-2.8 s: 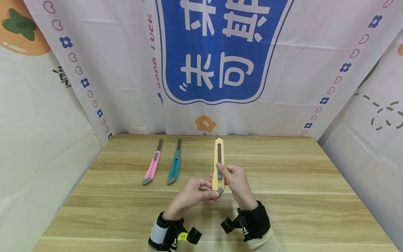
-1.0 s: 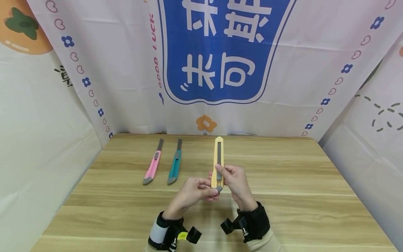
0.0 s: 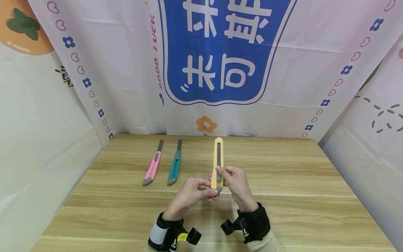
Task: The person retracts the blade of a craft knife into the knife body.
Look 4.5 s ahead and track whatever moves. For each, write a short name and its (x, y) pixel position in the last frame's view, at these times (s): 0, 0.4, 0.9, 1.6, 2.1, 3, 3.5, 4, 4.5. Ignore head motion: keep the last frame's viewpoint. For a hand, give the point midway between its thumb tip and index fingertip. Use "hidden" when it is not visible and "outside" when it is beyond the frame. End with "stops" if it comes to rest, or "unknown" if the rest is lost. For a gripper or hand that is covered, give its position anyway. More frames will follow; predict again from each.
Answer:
yellow craft knife: (218, 165) (217, 163) (217, 163) (218, 163) (218, 162) (220, 161) (218, 162) (208, 160) (199, 163)
left hand: (212, 189) (212, 187) (212, 187) (212, 186) (212, 186) (212, 176) (209, 178) (201, 175) (194, 179)
right hand: (209, 168) (208, 167) (208, 167) (209, 168) (208, 168) (211, 166) (208, 167) (217, 163) (218, 162)

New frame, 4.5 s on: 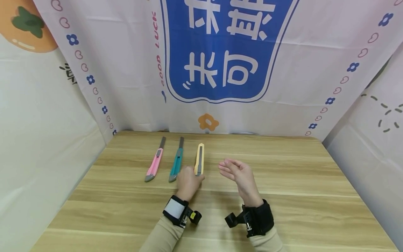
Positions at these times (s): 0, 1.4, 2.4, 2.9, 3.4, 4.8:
teal craft knife: (177, 164) (177, 164) (177, 164) (177, 164) (177, 164) (194, 156)
left hand: (195, 176) (192, 178) (187, 168) (172, 175) (173, 175) (189, 167)

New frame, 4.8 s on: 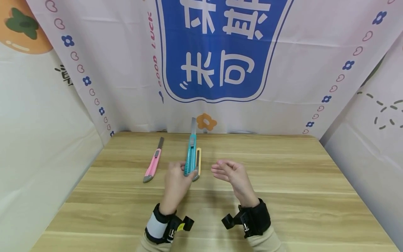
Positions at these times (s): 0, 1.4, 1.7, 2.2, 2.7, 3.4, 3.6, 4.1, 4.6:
teal craft knife: (191, 156) (212, 165) (213, 165) (215, 165) (215, 165) (217, 173) (220, 176) (221, 180) (222, 181)
left hand: (186, 168) (206, 179) (207, 181) (208, 183) (210, 189) (213, 197) (214, 201) (215, 203) (216, 205)

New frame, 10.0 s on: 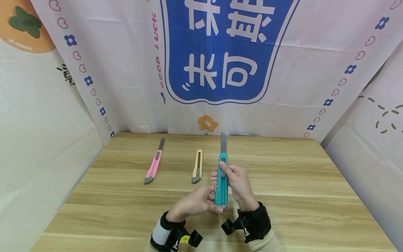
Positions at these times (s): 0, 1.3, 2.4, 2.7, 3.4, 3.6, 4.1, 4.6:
teal craft knife: (222, 180) (221, 177) (222, 176) (221, 176) (222, 172) stops

